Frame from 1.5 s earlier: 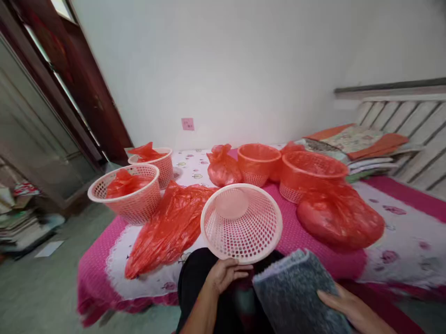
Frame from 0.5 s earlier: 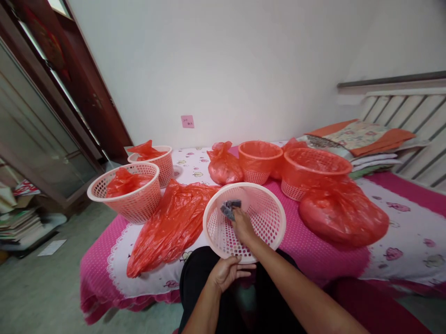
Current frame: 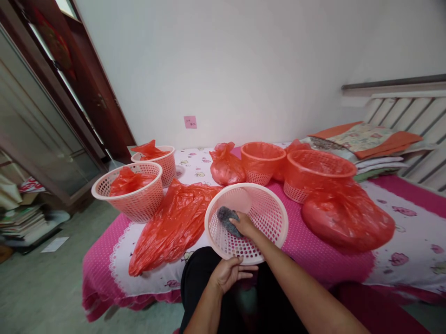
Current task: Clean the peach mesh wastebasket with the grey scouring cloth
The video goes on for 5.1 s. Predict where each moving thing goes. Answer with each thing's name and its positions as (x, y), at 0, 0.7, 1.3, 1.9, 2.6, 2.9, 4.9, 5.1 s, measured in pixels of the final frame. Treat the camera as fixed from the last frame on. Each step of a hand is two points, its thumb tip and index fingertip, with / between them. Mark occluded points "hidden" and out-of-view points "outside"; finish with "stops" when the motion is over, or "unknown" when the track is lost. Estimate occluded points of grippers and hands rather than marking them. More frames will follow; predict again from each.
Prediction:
grey scouring cloth: (229, 220) (228, 217) (229, 217) (231, 225) (227, 234) (221, 242) (227, 212) (230, 217)
left hand: (243, 259)/(249, 257) (243, 259)/(249, 256) (246, 267)/(250, 257) (245, 267)/(250, 259) (244, 268)/(248, 262) (241, 267)/(241, 257) (245, 251)/(247, 248) (244, 252)/(246, 250)
right hand: (232, 220)/(230, 216) (236, 227)/(229, 216) (235, 225)/(228, 221) (237, 242)/(230, 226) (232, 246)/(229, 242) (223, 249)/(224, 251) (231, 216)/(227, 212) (232, 224)/(227, 219)

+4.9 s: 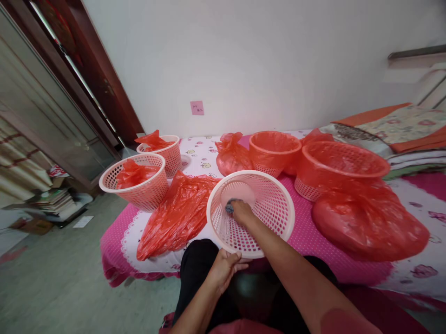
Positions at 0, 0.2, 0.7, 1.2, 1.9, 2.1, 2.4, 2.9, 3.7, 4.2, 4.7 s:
grey scouring cloth: (230, 207) (232, 211) (231, 215) (230, 223) (226, 237) (224, 239) (225, 239) (216, 250) (254, 215) (236, 205) (238, 214)
left hand: (244, 251)/(246, 246) (243, 252)/(245, 247) (242, 251)/(243, 246) (243, 250)/(242, 244) (247, 258)/(239, 243) (247, 258)/(238, 243) (246, 258)/(239, 245) (231, 244)/(231, 238) (243, 250)/(240, 240) (245, 253)/(241, 242) (245, 254)/(243, 249)
right hand: (233, 211)/(230, 207) (234, 219)/(230, 213) (231, 221)/(229, 223) (237, 235)/(227, 230) (237, 256)/(219, 236) (236, 257)/(219, 238) (235, 257)/(217, 238) (228, 239)/(219, 233) (261, 225)/(254, 209) (240, 209)/(236, 205) (234, 219)/(236, 215)

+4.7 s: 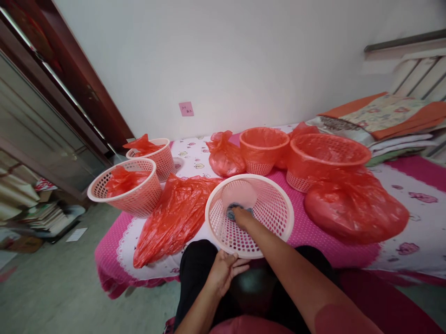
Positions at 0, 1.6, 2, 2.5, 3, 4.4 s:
grey scouring cloth: (233, 212) (236, 236) (232, 241) (226, 243) (228, 237) (230, 240)
left hand: (241, 251)/(240, 246) (244, 253)/(240, 244) (246, 260)/(241, 245) (242, 250)/(239, 246) (237, 243)/(235, 239) (242, 247)/(236, 240)
right hand: (230, 217)/(231, 213) (243, 254)/(233, 243) (243, 258)/(233, 249) (229, 253)/(222, 242) (236, 230)/(230, 223) (238, 263)/(224, 241)

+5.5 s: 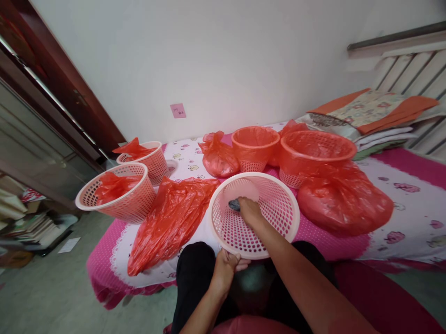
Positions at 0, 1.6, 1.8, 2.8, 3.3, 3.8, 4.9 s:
grey scouring cloth: (235, 204) (239, 228) (240, 231) (236, 242) (228, 244) (247, 223) (212, 262)
right hand: (239, 209)/(237, 206) (244, 238)/(235, 232) (245, 242)/(234, 234) (243, 261)/(231, 248) (241, 262)/(224, 251) (253, 215)/(249, 211) (226, 290)/(211, 262)

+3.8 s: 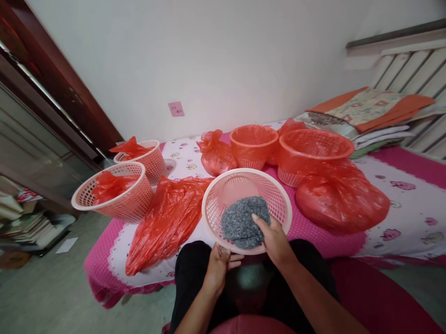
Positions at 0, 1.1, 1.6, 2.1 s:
peach mesh wastebasket: (247, 210) hidden hidden (237, 205)
grey scouring cloth: (245, 222) (210, 261) (210, 262) (233, 238)
right hand: (251, 214)/(247, 210) (223, 288)/(209, 261) (223, 278)/(207, 259) (244, 242)/(233, 228)

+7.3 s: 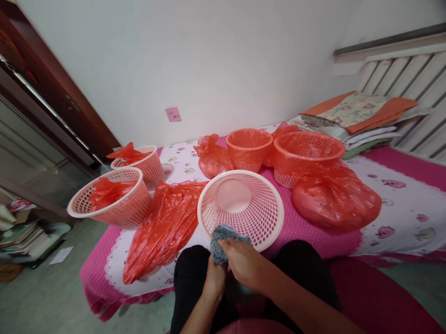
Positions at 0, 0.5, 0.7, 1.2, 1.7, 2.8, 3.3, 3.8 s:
grey scouring cloth: hidden (206, 259) (213, 260) (244, 231) (260, 209) (259, 210) (230, 201) (228, 213)

